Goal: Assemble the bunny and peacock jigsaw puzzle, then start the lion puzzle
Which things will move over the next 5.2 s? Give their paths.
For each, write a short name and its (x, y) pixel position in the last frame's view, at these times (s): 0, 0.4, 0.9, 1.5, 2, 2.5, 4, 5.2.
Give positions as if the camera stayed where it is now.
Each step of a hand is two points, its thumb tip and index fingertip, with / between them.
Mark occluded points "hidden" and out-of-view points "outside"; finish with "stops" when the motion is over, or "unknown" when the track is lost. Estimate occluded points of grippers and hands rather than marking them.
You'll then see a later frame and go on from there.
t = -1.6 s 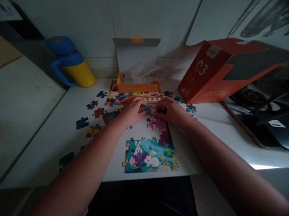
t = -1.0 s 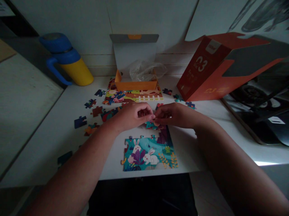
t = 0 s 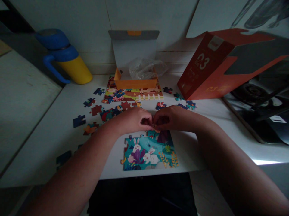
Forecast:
left hand: (151, 130)/(149, 128) (151, 133)/(148, 127) (151, 133)/(146, 127) (152, 133)/(148, 128) (151, 133)/(147, 128) (151, 135)/(148, 131) (159, 172)/(161, 160) (158, 172)/(162, 165)
right hand: (157, 130)/(156, 127) (161, 133)/(162, 130) (158, 131)/(159, 127) (160, 132)/(159, 127) (159, 132)/(161, 129) (159, 131)/(161, 129) (136, 207)/(136, 206) (190, 105)/(196, 103)

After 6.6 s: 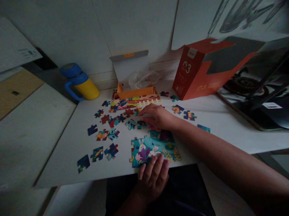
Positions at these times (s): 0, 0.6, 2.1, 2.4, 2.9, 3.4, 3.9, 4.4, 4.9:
right hand: (141, 120)/(138, 117) (144, 130)/(139, 118) (148, 126)/(145, 123) (150, 126)/(148, 126) (149, 126)/(147, 129) (149, 126)/(148, 128) stops

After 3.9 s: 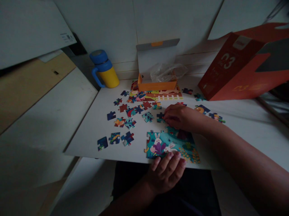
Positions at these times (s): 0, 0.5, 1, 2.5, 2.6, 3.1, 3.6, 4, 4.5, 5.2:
dark teal leafy puzzle piece: (199, 97) (199, 97) (199, 97) (194, 97) (194, 97) (194, 98) (180, 103) (164, 124) (162, 124) (162, 125)
right hand: (167, 120)/(164, 122) (167, 120)/(164, 121) (168, 120)/(164, 121) (194, 101)/(199, 101) (194, 100)/(199, 98) (191, 101)/(199, 99) (180, 104)/(179, 97) (165, 124)/(163, 122) (162, 127)/(159, 123) (167, 120)/(160, 119)

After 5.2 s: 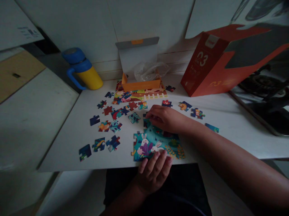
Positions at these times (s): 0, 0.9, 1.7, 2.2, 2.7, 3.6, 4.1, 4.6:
right hand: (153, 120)/(146, 119) (156, 122)/(149, 125) (168, 97)/(168, 82) (185, 86)/(184, 76) (241, 75)/(254, 63) unknown

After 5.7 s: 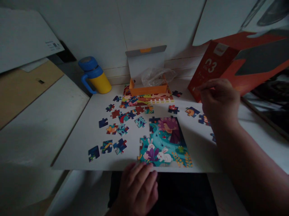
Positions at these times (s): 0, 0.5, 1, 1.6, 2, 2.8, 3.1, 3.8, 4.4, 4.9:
navy and green edge puzzle piece: (94, 154) (93, 152) (93, 152) (107, 151) (152, 144) (172, 110) (171, 112) stops
left hand: (152, 179)/(154, 172) (101, 150)/(92, 146) (105, 149)/(92, 150) (114, 149)/(108, 149) (149, 147)/(150, 137) (169, 158)/(170, 145) stops
right hand: (203, 91)/(198, 91) (205, 92)/(199, 92) (202, 92)/(197, 92) (180, 108)/(177, 110) (167, 141)/(161, 132) (174, 109)/(171, 107) (176, 111)/(171, 109) (175, 114)/(171, 111) stops

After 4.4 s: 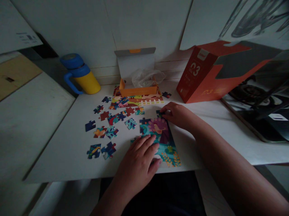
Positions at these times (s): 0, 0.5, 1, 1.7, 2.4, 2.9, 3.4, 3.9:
blue puzzle piece with colorful detail: (124, 101) (124, 101) (124, 101) (124, 101) (124, 100) (125, 99) (145, 102) (155, 107)
left hand: (158, 159)/(160, 146) (158, 159)/(160, 147) (159, 160)/(160, 147) (159, 160)/(161, 146) (126, 103)/(122, 101) (131, 103)/(123, 100) (146, 103)/(139, 102) (147, 115)/(147, 116)
right hand: (164, 116)/(161, 114) (164, 116)/(161, 114) (166, 112)/(164, 111) (201, 84)/(197, 91) (187, 89)/(186, 95) (187, 89)/(185, 96) (166, 104)/(166, 107) (156, 109)/(156, 108)

